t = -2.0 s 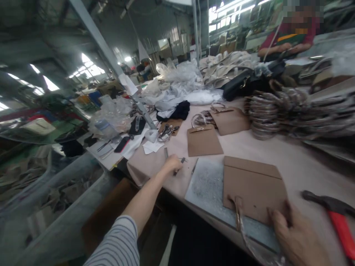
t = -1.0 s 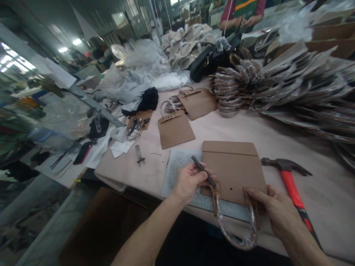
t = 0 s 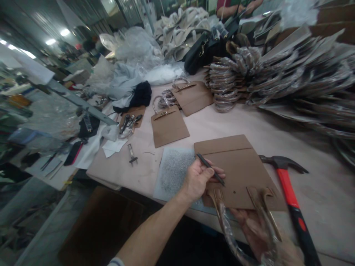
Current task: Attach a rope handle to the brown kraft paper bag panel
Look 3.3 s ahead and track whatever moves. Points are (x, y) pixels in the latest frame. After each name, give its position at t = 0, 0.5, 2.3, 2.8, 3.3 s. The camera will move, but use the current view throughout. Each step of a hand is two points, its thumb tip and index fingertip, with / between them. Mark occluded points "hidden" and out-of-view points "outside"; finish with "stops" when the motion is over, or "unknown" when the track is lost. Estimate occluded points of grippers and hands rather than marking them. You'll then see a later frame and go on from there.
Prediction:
dark metal hole punch: (211, 168) (208, 173) (214, 179) (217, 173) (216, 177)
left hand: (216, 167)/(210, 165) (214, 173)/(208, 169) (222, 182)/(217, 177) (223, 177)/(221, 173) (221, 182)/(220, 177)

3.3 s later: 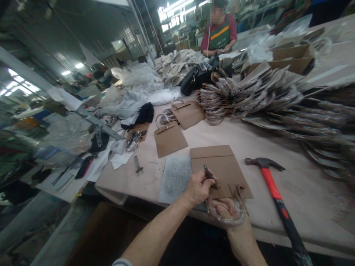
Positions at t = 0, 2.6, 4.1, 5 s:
dark metal hole punch: (210, 177) (217, 183) (205, 175) (202, 172)
claw hammer with red and black handle: (275, 193) (297, 191) (285, 189) (285, 189)
left hand: (215, 180)/(213, 176) (219, 188)/(220, 183) (212, 176)/(208, 174) (209, 174)/(205, 172)
right hand: (215, 203)/(217, 201) (293, 196)/(301, 214) (250, 193)/(244, 189) (220, 193)/(219, 187)

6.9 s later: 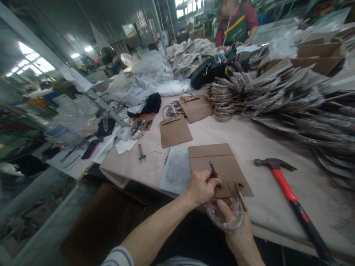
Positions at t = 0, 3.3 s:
dark metal hole punch: (215, 174) (224, 183)
left hand: (218, 180)/(219, 179) (226, 188)/(226, 183)

